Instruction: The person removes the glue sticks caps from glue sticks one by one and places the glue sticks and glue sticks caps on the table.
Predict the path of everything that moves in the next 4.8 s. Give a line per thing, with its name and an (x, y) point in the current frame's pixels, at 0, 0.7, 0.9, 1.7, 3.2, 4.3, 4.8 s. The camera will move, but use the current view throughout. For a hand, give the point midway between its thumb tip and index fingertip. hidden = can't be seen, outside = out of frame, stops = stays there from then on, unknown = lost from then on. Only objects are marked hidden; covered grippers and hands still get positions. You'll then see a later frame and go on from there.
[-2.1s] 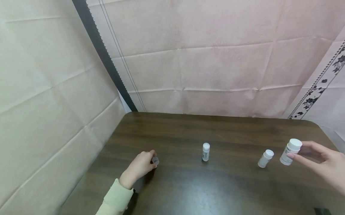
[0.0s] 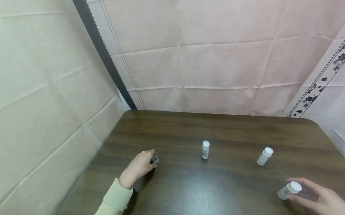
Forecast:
white glue stick: (205, 151) (205, 151) (205, 151) (205, 151) (213, 132) (204, 146) (204, 162)
clear plastic glue stick cap: (206, 144) (206, 144) (206, 144) (206, 144) (215, 119) (204, 133) hidden
left hand: (156, 161) (162, 152) (167, 153) (176, 161) (179, 164) (192, 126) (202, 140)
right hand: (286, 188) (276, 162) (249, 155) (202, 148) (208, 133) (199, 148) (199, 156)

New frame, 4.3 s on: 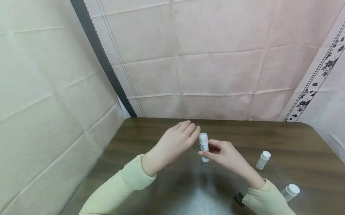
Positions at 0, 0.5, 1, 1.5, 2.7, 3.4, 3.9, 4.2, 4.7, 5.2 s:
white glue stick: (204, 150) (204, 165) (203, 168) (200, 169) (205, 170) (204, 166) (202, 164) stops
clear plastic glue stick cap: (203, 137) hidden hidden hidden hidden hidden hidden hidden hidden (185, 126)
left hand: (192, 130) (202, 143) (197, 147) (193, 159) (201, 155) (196, 150) (190, 149) (191, 148) (190, 128) (183, 127)
right hand: (199, 151) (199, 159) (198, 163) (195, 172) (199, 164) (197, 164) (195, 165) (195, 166) stops

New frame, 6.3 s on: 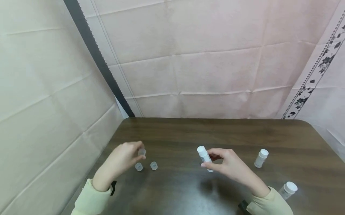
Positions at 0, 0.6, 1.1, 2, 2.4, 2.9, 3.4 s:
white glue stick: (205, 158) (207, 158) (206, 158) (214, 155) (224, 153) (231, 154) (236, 157)
clear plastic glue stick cap: (142, 152) (144, 174) (144, 179) (143, 182) (143, 182) hidden hidden
left hand: (143, 155) (146, 177) (145, 182) (142, 184) (145, 185) (157, 188) (163, 192)
right hand: (201, 162) (202, 162) (201, 162) (209, 159) (219, 155) (226, 155) (231, 159)

